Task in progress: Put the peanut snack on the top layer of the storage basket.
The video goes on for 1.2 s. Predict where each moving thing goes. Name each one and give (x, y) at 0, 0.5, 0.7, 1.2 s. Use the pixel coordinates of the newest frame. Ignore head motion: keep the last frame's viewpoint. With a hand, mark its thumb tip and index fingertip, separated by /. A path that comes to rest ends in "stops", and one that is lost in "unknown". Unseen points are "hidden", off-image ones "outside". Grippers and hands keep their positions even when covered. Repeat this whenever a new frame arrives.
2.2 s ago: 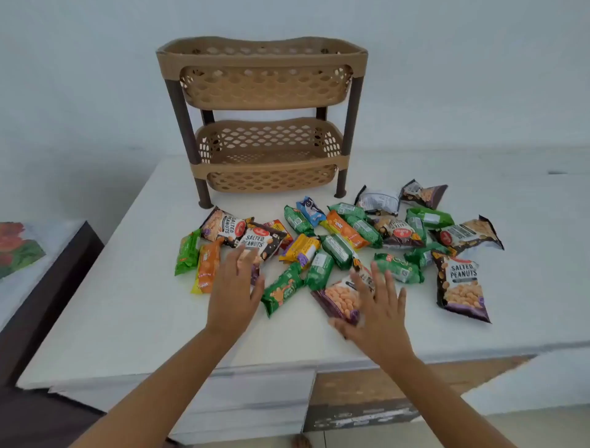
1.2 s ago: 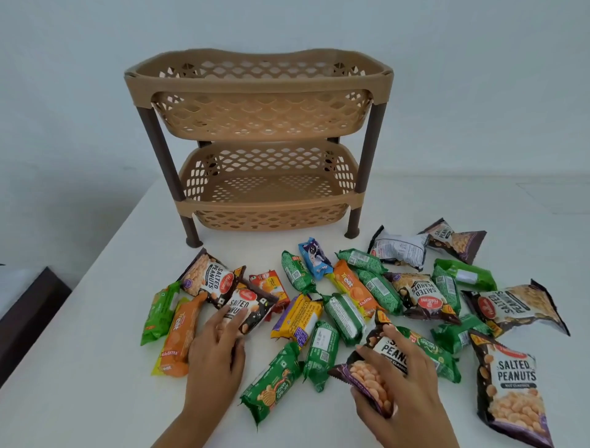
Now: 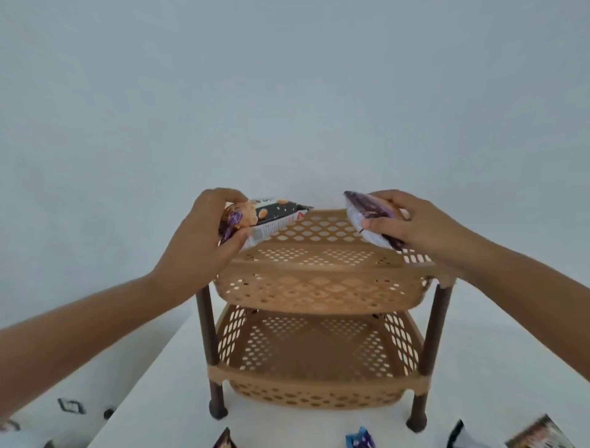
salted peanuts bag: (261, 220) (286, 229) (279, 242) (277, 250)
salted peanuts bag: (372, 220) (328, 235) (330, 247) (328, 251)
left hand: (246, 231)/(245, 201) (279, 225)/(282, 213) (270, 249)/(287, 227) (275, 271)/(288, 236)
right hand: (359, 225)/(359, 202) (314, 239)/(319, 227) (308, 241)/(323, 234) (309, 247)/(327, 241)

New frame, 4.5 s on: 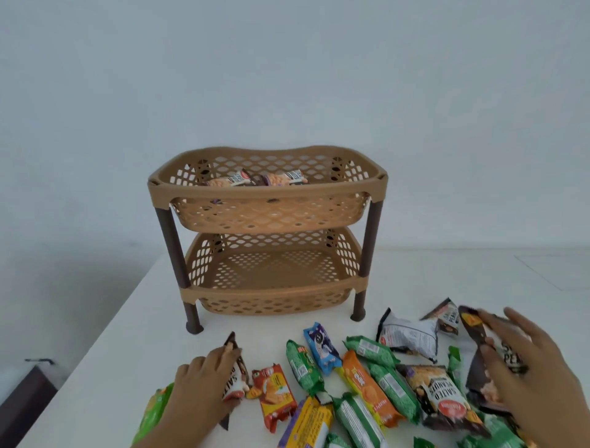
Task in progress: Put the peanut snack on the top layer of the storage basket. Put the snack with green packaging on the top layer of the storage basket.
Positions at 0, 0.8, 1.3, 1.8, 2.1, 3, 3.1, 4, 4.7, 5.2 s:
salted peanuts bag: (234, 377) (221, 162) (218, 181) (216, 198) (214, 210) (214, 210) (214, 210) hidden hidden hidden
salted peanuts bag: (493, 360) (330, 164) (329, 188) (322, 179) stops
green biscuit packet: outside outside outside outside outside outside outside (252, 134) (239, 217) (249, 215)
green biscuit packet: outside outside outside outside outside outside outside (319, 143) (272, 212) (274, 216)
left hand: (246, 397)/(244, 338) (227, 187)/(241, 150) unknown
right hand: (479, 342)/(472, 304) (323, 154)/(314, 146) (300, 178)/(312, 171) (315, 170)/(313, 143) (388, 321)/(367, 282) outside/(439, 430) outside/(439, 428) (302, 144)/(314, 122) (264, 194)/(274, 202) (282, 153)/(293, 154)

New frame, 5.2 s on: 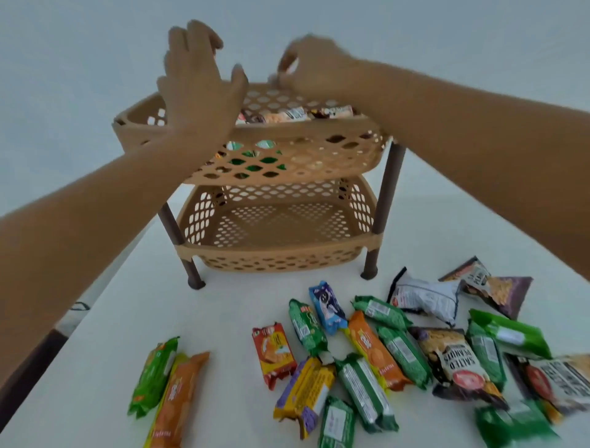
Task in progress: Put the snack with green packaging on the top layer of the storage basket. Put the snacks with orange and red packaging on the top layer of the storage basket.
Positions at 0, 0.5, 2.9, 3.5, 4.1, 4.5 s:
yellow and purple snack packet: (305, 394) (305, 394) (296, 156) stops
green biscuit packet: (405, 356) (405, 356) (328, 157) (327, 156) (327, 156) hidden
left hand: (233, 67)/(214, 45) (297, 368)/(285, 345) (296, 106)/(271, 120) (280, 310)/(272, 281) (286, 371)/(267, 310) (286, 362)/(270, 306)
right hand: (272, 71)/(289, 75) (415, 322)/(410, 311) (309, 122)/(332, 137) (394, 248)/(383, 239) (364, 358)/(381, 361) (381, 354)/(399, 356)

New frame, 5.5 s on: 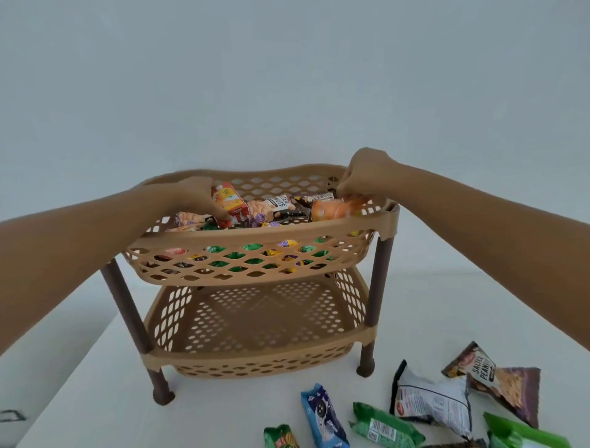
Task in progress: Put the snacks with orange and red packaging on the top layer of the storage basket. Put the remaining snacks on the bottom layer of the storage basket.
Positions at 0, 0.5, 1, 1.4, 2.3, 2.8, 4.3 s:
red snack packet: (230, 202) (238, 219) (234, 219) hidden hidden hidden hidden
orange snack packet: (336, 209) (335, 225) (335, 244) stops
lime green snack packet: outside outside outside outside outside outside (230, 289)
white-backed peanuts bag: (431, 400) (431, 400) (431, 400) (431, 400) (414, 391) (406, 409) (256, 293)
left hand: (230, 219)/(220, 197) (226, 224)/(233, 218) (245, 188)/(251, 170) (247, 369)/(259, 335) outside outside (220, 303)/(218, 279)

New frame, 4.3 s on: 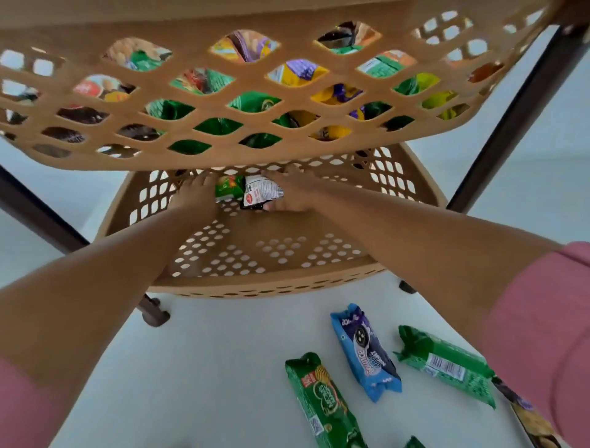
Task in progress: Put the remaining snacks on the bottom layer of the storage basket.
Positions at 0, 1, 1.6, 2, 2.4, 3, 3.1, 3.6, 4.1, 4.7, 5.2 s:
lime green snack packet: (229, 187) (212, 193) stops
green biscuit packet: outside outside outside outside (252, 332) (202, 211) (203, 213) (197, 232) (177, 245) stops
salted peanuts bag: hidden (533, 410) (501, 416) (514, 421) (474, 357) (334, 170) (329, 173) (321, 183) (339, 192) stops
left hand: (217, 204)/(210, 173) outside outside outside (264, 350)/(223, 295) (208, 219)/(179, 216) (206, 224)/(178, 218) (204, 234)/(175, 208) (175, 389)/(152, 356) outside outside
right hand: (264, 208)/(265, 170) outside/(549, 411) outside/(516, 420) outside/(546, 433) (470, 426)/(511, 362) (328, 183)/(332, 166) (323, 187)/(328, 170) (309, 197)/(324, 167) (405, 358)/(391, 288) outside outside

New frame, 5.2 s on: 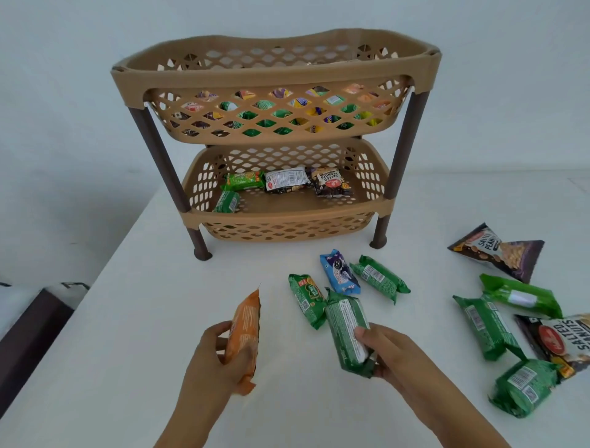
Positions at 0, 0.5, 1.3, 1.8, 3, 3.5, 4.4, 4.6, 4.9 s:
orange snack packet: (244, 340) (247, 185) (256, 202) (249, 201) stops
green and white biscuit packet: (350, 333) (291, 172) (274, 205) (276, 193) (276, 193) (276, 193) (276, 193) hidden hidden
green biscuit packet: (308, 299) (308, 299) (308, 299) (308, 299) (315, 305) (304, 219) hidden hidden hidden
blue cookie packet: (339, 272) (339, 272) (339, 272) (339, 272) (335, 283) (347, 221) (311, 205) (309, 208) (312, 202)
left hand: (251, 338)/(233, 317) (253, 185)/(229, 175) (259, 212)/(239, 195) (290, 255)/(295, 250) (332, 332)/(326, 294) (326, 249)/(319, 220) (297, 215)/(296, 204) (296, 202)/(292, 190) (303, 205)/(307, 193)
right hand: (349, 327)/(337, 334) (284, 172)/(293, 171) (266, 195)/(287, 200) (321, 212)/(318, 207) (331, 300)/(338, 296) (342, 234)/(350, 231) (309, 217)/(321, 211) (309, 202)/(321, 208) (343, 190)/(336, 187)

